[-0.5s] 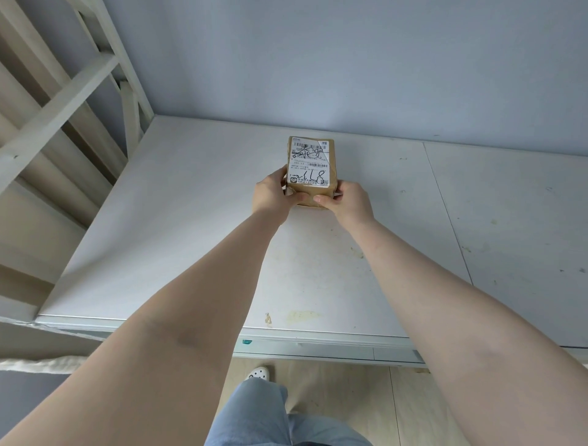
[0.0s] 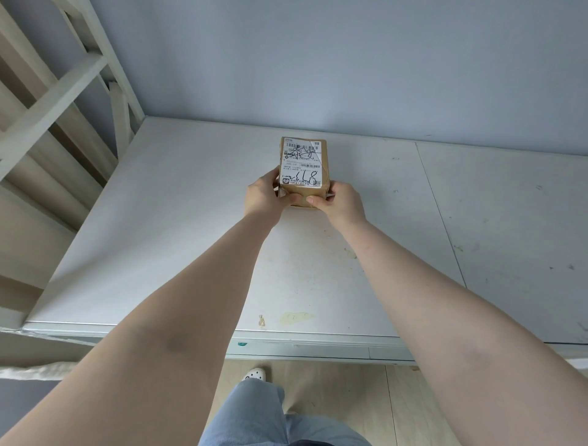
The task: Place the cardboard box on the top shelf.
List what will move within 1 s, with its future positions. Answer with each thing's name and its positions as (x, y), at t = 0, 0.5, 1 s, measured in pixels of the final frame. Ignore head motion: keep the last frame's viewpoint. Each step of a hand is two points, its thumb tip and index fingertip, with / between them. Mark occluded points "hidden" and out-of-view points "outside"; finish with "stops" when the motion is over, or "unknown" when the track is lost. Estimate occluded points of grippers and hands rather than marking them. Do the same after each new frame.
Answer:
left hand: (299, 197)/(293, 175) (300, 194)/(276, 167) (300, 195)/(273, 171)
right hand: (307, 200)/(313, 189) (305, 200)/(321, 182) (305, 199)/(325, 179)

